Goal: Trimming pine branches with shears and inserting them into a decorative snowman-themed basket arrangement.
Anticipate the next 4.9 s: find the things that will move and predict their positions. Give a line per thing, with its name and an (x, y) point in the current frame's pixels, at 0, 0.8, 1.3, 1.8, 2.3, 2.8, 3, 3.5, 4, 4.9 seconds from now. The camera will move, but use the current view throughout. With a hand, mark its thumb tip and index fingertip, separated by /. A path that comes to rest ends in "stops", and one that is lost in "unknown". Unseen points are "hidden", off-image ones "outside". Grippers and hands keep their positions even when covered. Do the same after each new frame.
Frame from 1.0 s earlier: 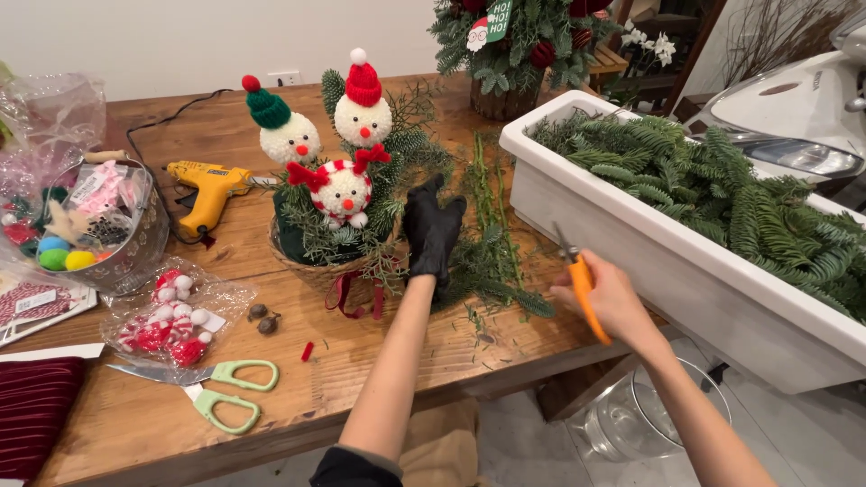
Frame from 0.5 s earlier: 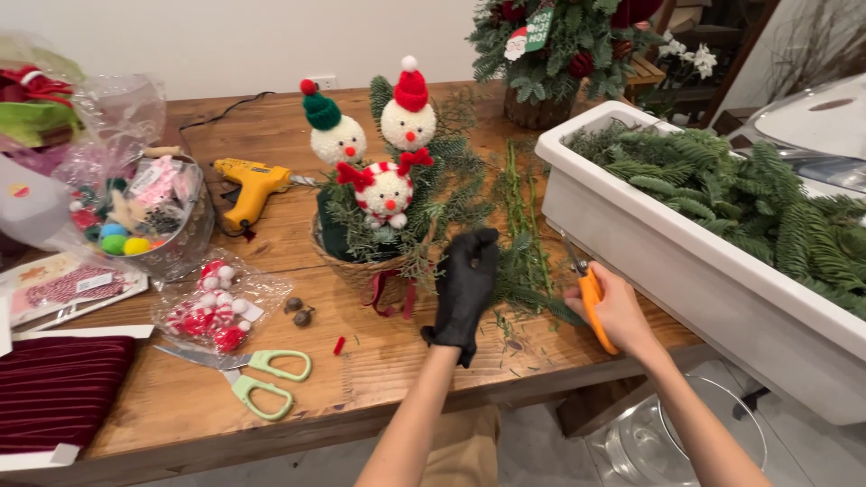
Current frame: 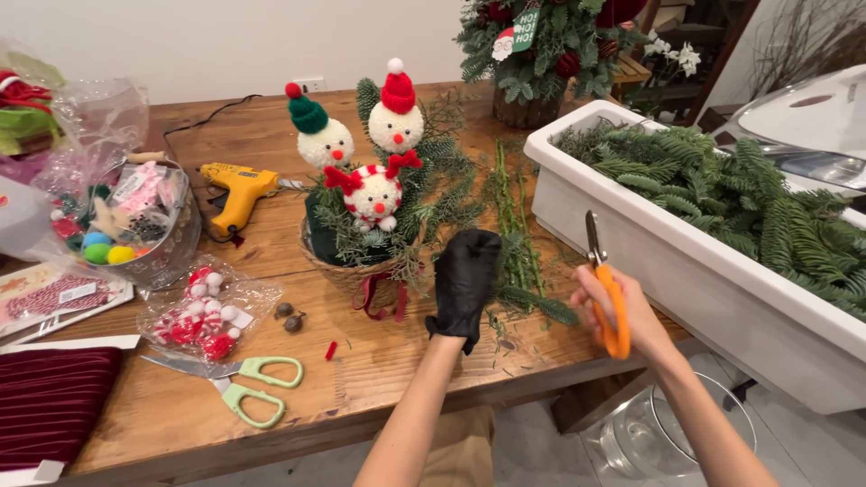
orange-handled pruning shears: (605, 287) (579, 292) (582, 289) (570, 302) stops
small green pine sprig: (507, 260) (508, 257) (512, 255) (545, 260) (477, 284) (468, 287) (403, 289) (367, 244) (381, 247) (384, 240)
left hand: (493, 238)/(494, 235) (488, 229)/(487, 223) (495, 242)/(494, 234) (534, 305)/(488, 248) (473, 298)/(457, 261) (444, 300)/(451, 271) (377, 294)/(387, 274) (334, 241)/(355, 216) (356, 240)/(365, 221) (357, 225)/(358, 222)
right hand: (579, 262)/(577, 292) (547, 258)/(548, 301) (570, 287)/(587, 263) (545, 254)/(532, 265) (488, 274)/(482, 282) (478, 296)/(472, 304) (436, 289)/(416, 273) (393, 249)/(389, 243) (397, 249)/(400, 251) (403, 249)/(388, 233)

